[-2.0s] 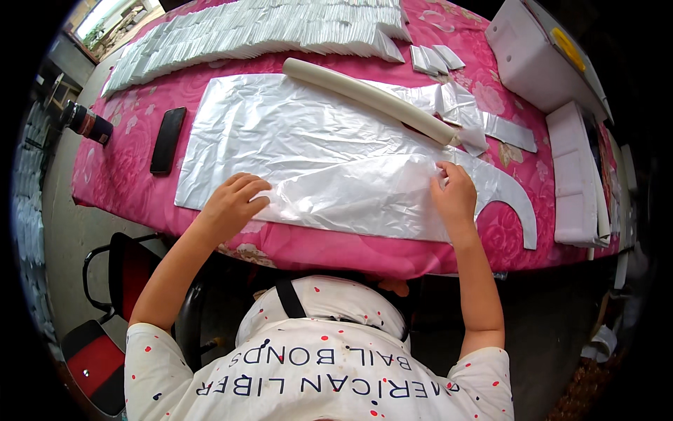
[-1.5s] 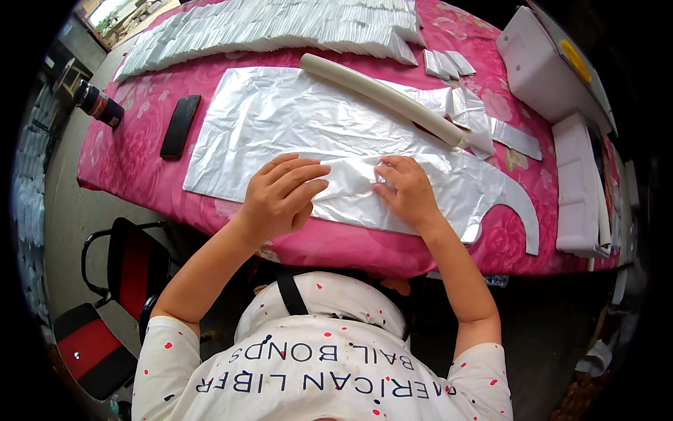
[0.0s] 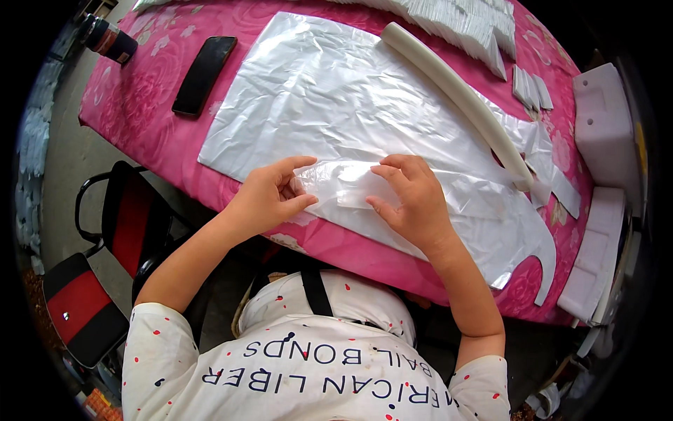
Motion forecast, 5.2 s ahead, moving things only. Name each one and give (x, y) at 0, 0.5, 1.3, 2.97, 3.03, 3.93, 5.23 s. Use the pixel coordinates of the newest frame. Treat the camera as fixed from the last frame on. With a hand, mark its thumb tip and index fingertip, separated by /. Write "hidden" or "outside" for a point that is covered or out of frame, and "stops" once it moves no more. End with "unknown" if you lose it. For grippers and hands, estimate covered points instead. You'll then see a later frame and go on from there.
thin white plastic apron: (373, 189) (375, 191) (397, 246) (392, 160) (399, 162) (389, 160) (422, 169)
left hand: (309, 203)/(315, 164) (306, 197)/(311, 166) (282, 227)/(315, 213) (334, 186)/(340, 133) (335, 186)/(340, 133) (331, 177)/(341, 126) (316, 119)/(330, 80)
right hand: (373, 198)/(378, 173) (397, 186)/(406, 175) (395, 253)/(409, 238) (383, 189)/(395, 177) (388, 186)/(399, 174) (358, 215)/(361, 208) (527, 144)/(529, 137)

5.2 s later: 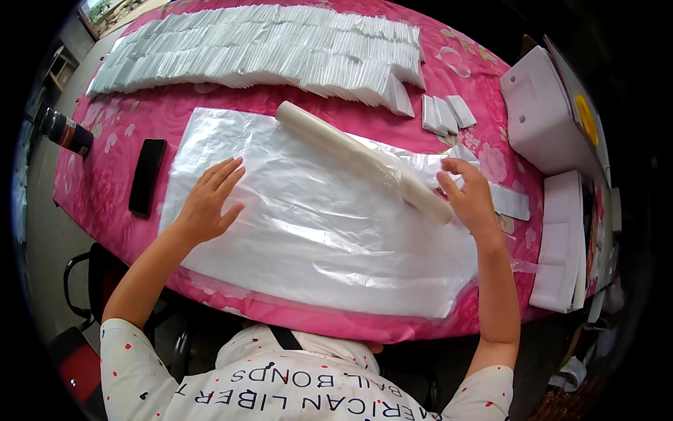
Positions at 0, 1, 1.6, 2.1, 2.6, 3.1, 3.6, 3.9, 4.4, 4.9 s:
cream plastic tube: (366, 159) (385, 132) (457, 239) (288, 234) (512, 264) (361, 262) (349, 268) (356, 268) (362, 277) (349, 262)
thin white plastic apron: (336, 232) (301, 211) (309, 206) (330, 212) (333, 214) (334, 227) (373, 232) (379, 233) (395, 243) (285, 217)
left hand: (238, 206)/(242, 171) (266, 196)/(254, 153) (263, 190)/(252, 150) (258, 189)/(249, 147) (256, 188)/(249, 148) (272, 218)/(273, 171) (344, 282)/(353, 231) (355, 281)/(368, 233) (383, 293)/(389, 247) (207, 214)/(209, 215)
right hand: (443, 177)/(448, 166) (355, 107)/(375, 89) (454, 154)/(470, 126) (301, 279)/(316, 237) (503, 258)/(526, 246) (353, 271)/(378, 240) (459, 247)/(475, 227) (497, 255)/(505, 246) (443, 284)/(450, 276) (329, 337)/(352, 328)

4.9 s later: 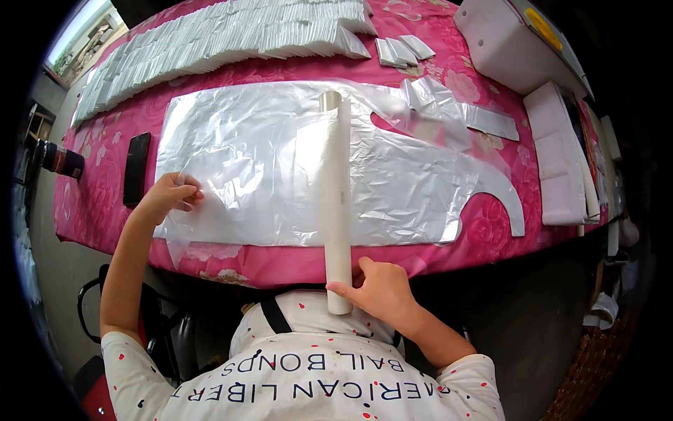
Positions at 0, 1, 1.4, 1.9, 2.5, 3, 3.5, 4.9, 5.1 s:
cream plastic tube: (336, 200) (360, 201) (310, 199) (315, 197) (326, 197) (325, 200) (267, 194) (223, 176) (257, 169)
thin white plastic apron: (268, 174) (279, 160) (279, 151) (270, 163) (267, 162) (270, 165) (257, 163) (208, 139) (251, 134)
left hand: (194, 187)/(197, 189) (335, 212)/(345, 176) (346, 146)/(361, 126) (220, 153)/(233, 140) (229, 165)/(229, 155) (219, 200)/(231, 174) (170, 203)/(184, 188) (214, 309)/(240, 279) (254, 303)/(257, 269)
right hand: (332, 282)/(357, 272) (365, 254)/(374, 218) (275, 254)/(269, 219) (277, 249)/(273, 218) (318, 246)/(309, 209) (331, 248)/(323, 202) (237, 275)/(218, 230) (192, 124)/(210, 106) (223, 135)/(245, 115)

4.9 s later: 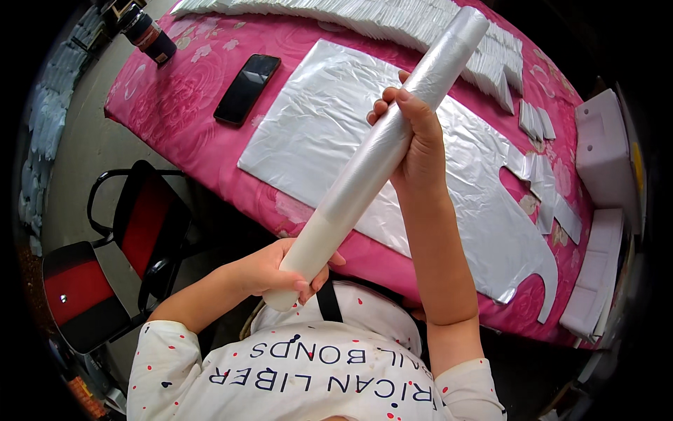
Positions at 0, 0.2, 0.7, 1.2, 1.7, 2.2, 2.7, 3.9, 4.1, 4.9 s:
cream plastic tube: (376, 156) (404, 166) (395, 224) (364, 252) (336, 272) (413, 240) (439, 232) (456, 213) (475, 157) (478, 154)
thin white plastic apron: (402, 118) (434, 138) (439, 197) (420, 226) (473, 220) (459, 203) (464, 193) (434, 225) (437, 216) (434, 239)
left hand: (308, 287)/(338, 262) (341, 292)/(350, 257) (370, 258)/(367, 257) (337, 278)/(339, 285) (323, 296)/(323, 289) (410, 254)/(431, 233) (393, 292)/(420, 249) (397, 288)/(426, 276) (394, 290)/(424, 281) (407, 272)/(435, 234)
right hand: (396, 94)/(396, 82) (419, 125)/(423, 112) (426, 195)/(428, 187) (476, 193)/(471, 192) (532, 200)/(530, 202) (513, 179)/(509, 181) (497, 166)/(499, 162) (465, 228)/(468, 202) (477, 172)/(479, 148) (442, 256)/(440, 238)

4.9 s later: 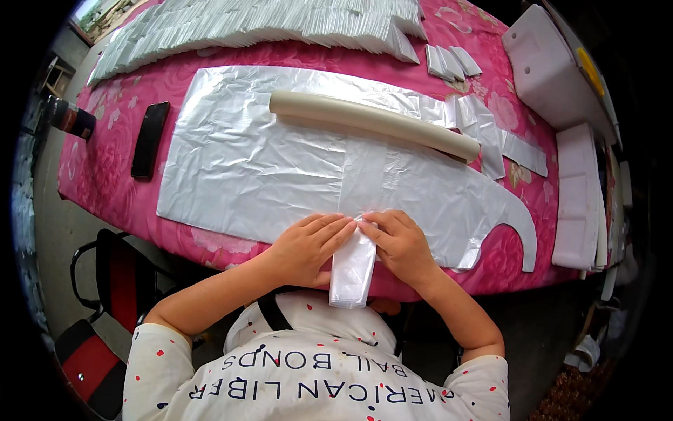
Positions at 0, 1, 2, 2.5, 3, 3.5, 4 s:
thin white plastic apron: (357, 226) (365, 171) (359, 217) (357, 195) (366, 199) (358, 195) (243, 258)
left hand: (340, 268)/(355, 221) (357, 224)/(361, 190) (330, 240)/(353, 213) (342, 204)/(328, 164) (380, 235)/(363, 171) (312, 242)/(311, 207) (252, 280)/(256, 285)
right hand: (374, 240)/(364, 223) (370, 213)/(365, 179) (372, 232)/(364, 221) (370, 201)/(374, 216) (368, 204)/(376, 217) (364, 212)/(374, 181) (236, 277)/(229, 239)

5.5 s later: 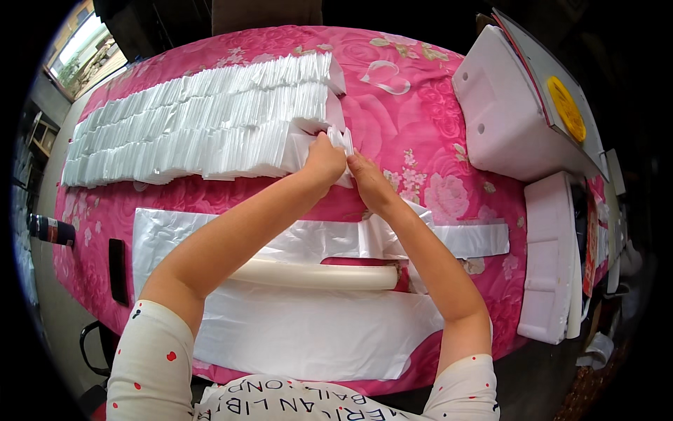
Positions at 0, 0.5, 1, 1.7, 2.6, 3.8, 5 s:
cream plastic tube: (300, 276) (300, 276) (300, 276) (290, 265) (291, 267) (227, 317) (284, 331)
small bunch of folded white aprons: (340, 147) (317, 154) (322, 151) (345, 158) stops
left hand: (338, 147)/(334, 139) (308, 182)/(314, 131) (297, 176)/(319, 137) (236, 285)/(235, 252) (229, 277)/(228, 251) (182, 291)/(163, 265) (300, 364)/(296, 329)
right hand: (343, 160)/(339, 149) (314, 190)/(334, 139) (311, 179)/(353, 136) (412, 242)/(431, 225) (495, 221)/(494, 219) (222, 321)/(216, 280) (345, 330)/(348, 306)

